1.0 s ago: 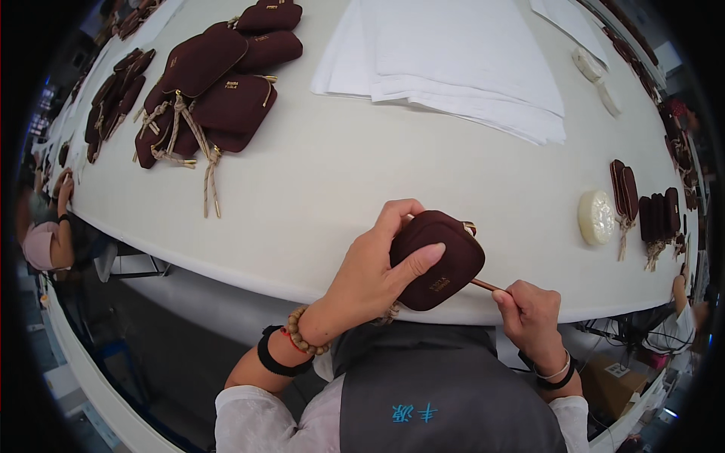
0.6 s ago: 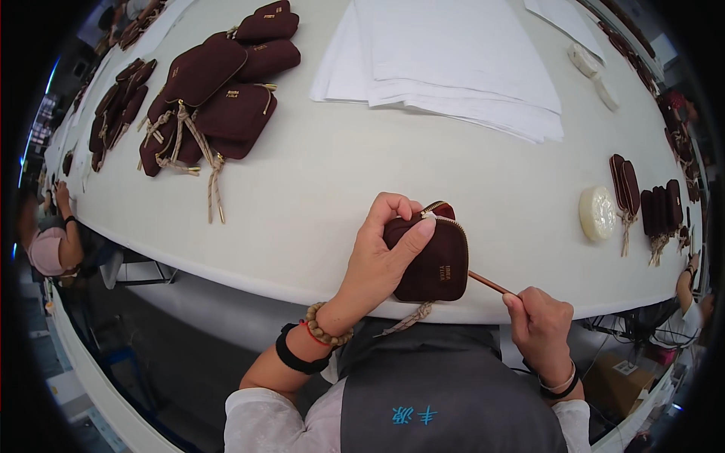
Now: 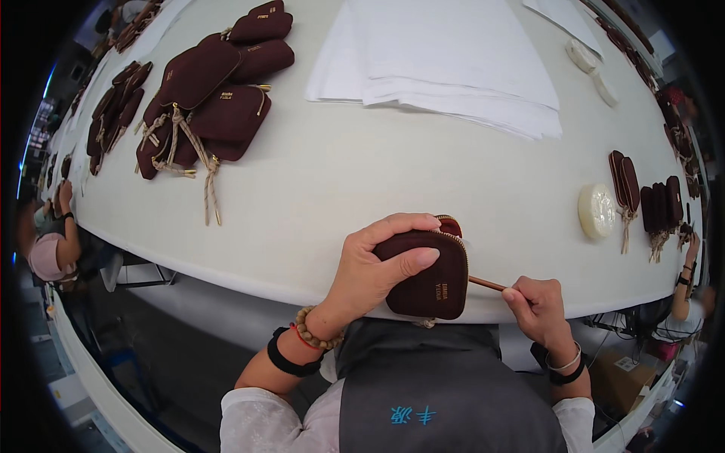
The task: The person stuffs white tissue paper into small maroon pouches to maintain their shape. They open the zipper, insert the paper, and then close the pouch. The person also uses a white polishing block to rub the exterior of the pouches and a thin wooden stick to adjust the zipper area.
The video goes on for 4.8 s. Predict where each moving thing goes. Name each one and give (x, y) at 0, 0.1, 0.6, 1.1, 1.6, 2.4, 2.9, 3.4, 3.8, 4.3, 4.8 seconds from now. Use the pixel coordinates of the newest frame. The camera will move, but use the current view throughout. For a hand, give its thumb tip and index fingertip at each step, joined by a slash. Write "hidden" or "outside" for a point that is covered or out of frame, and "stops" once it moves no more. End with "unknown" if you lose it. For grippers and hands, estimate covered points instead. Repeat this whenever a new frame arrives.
maroon zippered pouch: (425, 270) (428, 268) (425, 273) (482, 226) (436, 254) (453, 223) (452, 252) (447, 269) (448, 279) (415, 236) (427, 258)
thin wooden stick: (489, 284) (487, 285) (490, 293) (516, 279) (506, 280) (513, 264) (516, 284) (511, 297) (512, 296) (490, 277) (484, 280)
left hand: (433, 256)/(435, 225) (435, 262)/(435, 230) (435, 272)/(430, 233) (425, 277)/(415, 229) (443, 251)/(429, 199) (440, 267)/(409, 194) (455, 274)/(445, 221) (453, 285)/(442, 227) (457, 292)/(444, 241) (423, 247)/(383, 195) (444, 251)/(426, 233)
right hand: (504, 290)/(520, 304) (497, 289)/(512, 305) (499, 298)/(510, 314) (517, 282)/(525, 308) (514, 286)/(530, 305) (522, 275)/(532, 293) (520, 289)/(535, 303) (492, 295)/(506, 306) (499, 299)/(516, 305) (503, 286)/(515, 301) (484, 286)/(502, 300)

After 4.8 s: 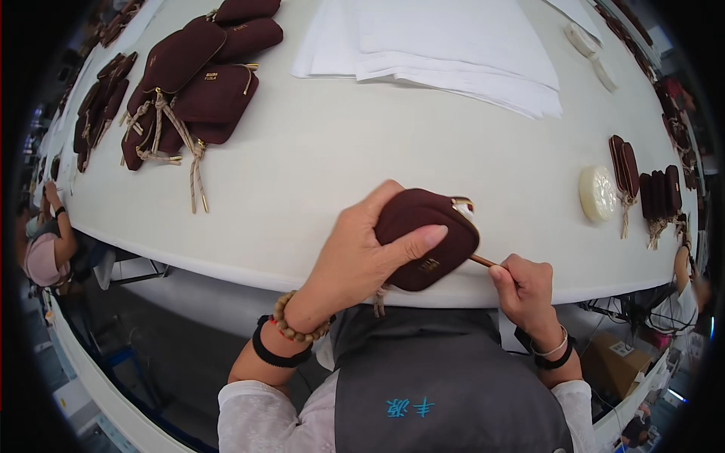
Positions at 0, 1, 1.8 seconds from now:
maroon zippered pouch: (427, 239) (435, 252) (450, 249)
left hand: (446, 232)/(425, 212) (454, 256)/(431, 197) (461, 270)/(454, 207)

